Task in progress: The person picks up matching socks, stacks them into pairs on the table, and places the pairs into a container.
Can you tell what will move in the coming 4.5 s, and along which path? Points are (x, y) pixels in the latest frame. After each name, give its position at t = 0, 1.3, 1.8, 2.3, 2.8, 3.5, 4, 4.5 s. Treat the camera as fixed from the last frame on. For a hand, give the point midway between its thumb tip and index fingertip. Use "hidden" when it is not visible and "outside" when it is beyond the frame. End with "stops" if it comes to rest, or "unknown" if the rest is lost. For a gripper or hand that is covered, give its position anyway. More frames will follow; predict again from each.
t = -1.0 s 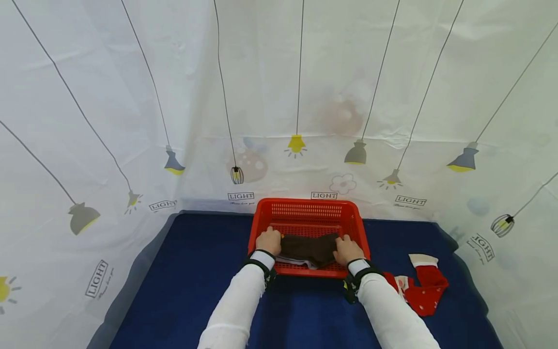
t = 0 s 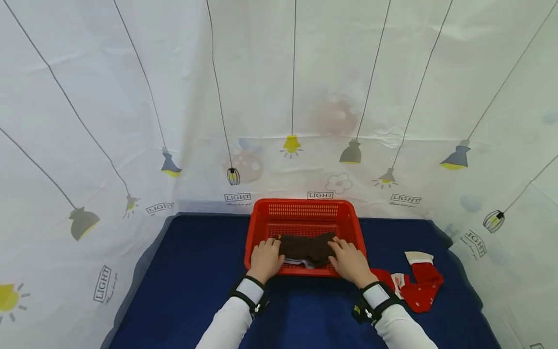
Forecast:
left hand: (282, 245) (284, 288) (285, 299) (283, 304) stops
right hand: (327, 247) (344, 292) (371, 285) (390, 283) (403, 278) (411, 287) (410, 292) (418, 298)

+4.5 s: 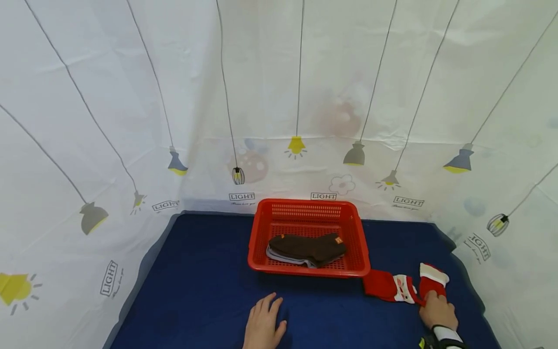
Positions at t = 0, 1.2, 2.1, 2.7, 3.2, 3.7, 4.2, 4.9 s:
red Santa sock: (432, 287) (400, 287) (367, 295) (342, 297) (333, 296) (329, 301) (313, 309) (321, 308)
left hand: (285, 305) (285, 304) (285, 305) (284, 306) (284, 306) (284, 306) (291, 301) (296, 301)
right hand: (420, 300) (383, 294) (341, 297) (318, 297) (307, 295) (300, 298) (312, 296) (340, 296)

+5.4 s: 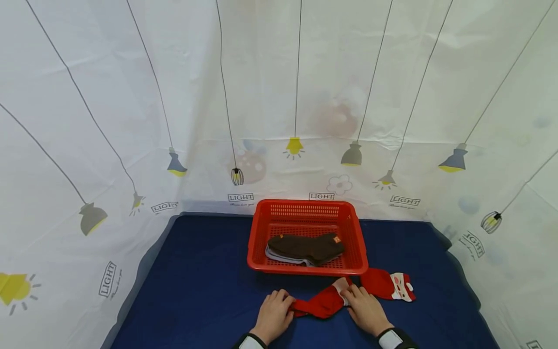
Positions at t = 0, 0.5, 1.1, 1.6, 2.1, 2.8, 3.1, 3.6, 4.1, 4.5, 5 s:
left hand: (293, 301) (294, 300) (290, 295) (285, 298) (283, 305) (281, 297) (281, 293) (281, 289) (280, 292) (282, 303) (282, 307)
right hand: (342, 297) (342, 293) (345, 292) (347, 297) (348, 313) (345, 292) (344, 285) (341, 282) (341, 289) (341, 296) (342, 300)

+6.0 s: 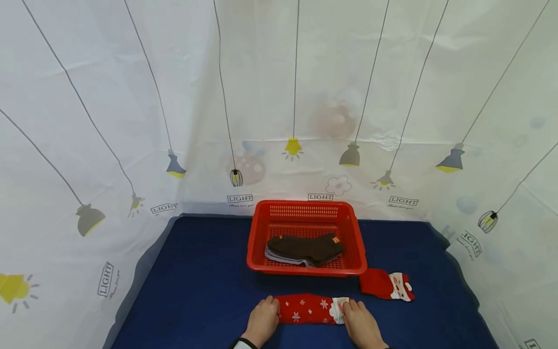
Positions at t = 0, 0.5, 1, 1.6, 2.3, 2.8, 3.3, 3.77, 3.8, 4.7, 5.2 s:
red Santa sock: (385, 284) (385, 284) (385, 284) (385, 284) (378, 281) (374, 283) (372, 285) (374, 291) (374, 293) (343, 294) (330, 295)
right hand: (341, 310) (340, 314) (347, 291) (365, 277) (372, 277) (371, 279) (370, 282) (374, 291) (374, 292) (344, 293) (333, 294)

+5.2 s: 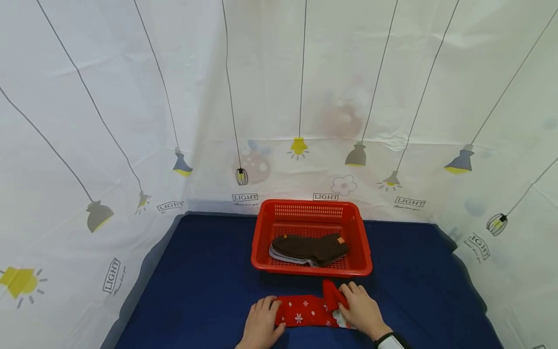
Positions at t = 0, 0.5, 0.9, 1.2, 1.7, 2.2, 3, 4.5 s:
red Santa sock: (334, 296) (327, 303) (328, 304) (328, 304) (328, 304) (328, 305) (324, 305) (329, 306)
right hand: (337, 295) (332, 301) (333, 301) (330, 298) (333, 299) (335, 300) (328, 296) (291, 294)

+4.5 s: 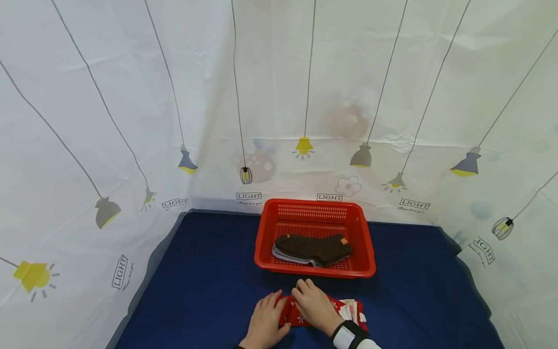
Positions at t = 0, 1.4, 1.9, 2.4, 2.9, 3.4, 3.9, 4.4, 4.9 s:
red Santa sock: (331, 306) (316, 304) (316, 305) (317, 306) (317, 307) (316, 305) (315, 307) stops
right hand: (294, 293) (341, 304) (343, 311) (342, 312) (343, 310) (345, 303) (341, 303) (341, 306) (350, 301)

